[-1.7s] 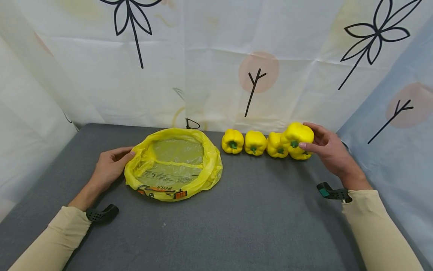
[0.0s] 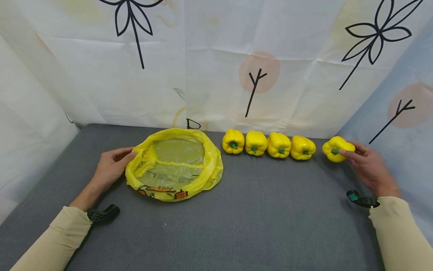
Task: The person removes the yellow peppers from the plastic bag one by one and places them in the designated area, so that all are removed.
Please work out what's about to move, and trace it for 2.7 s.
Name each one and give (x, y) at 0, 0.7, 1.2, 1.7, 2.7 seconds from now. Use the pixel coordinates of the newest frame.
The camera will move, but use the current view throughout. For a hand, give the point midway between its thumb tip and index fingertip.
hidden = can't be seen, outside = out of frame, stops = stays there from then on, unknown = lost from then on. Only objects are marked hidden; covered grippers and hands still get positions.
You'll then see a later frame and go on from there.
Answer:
yellow bell pepper: (338, 149) (328, 153) stops
right hand: (343, 146) (332, 149) (329, 147) (332, 145) (338, 142)

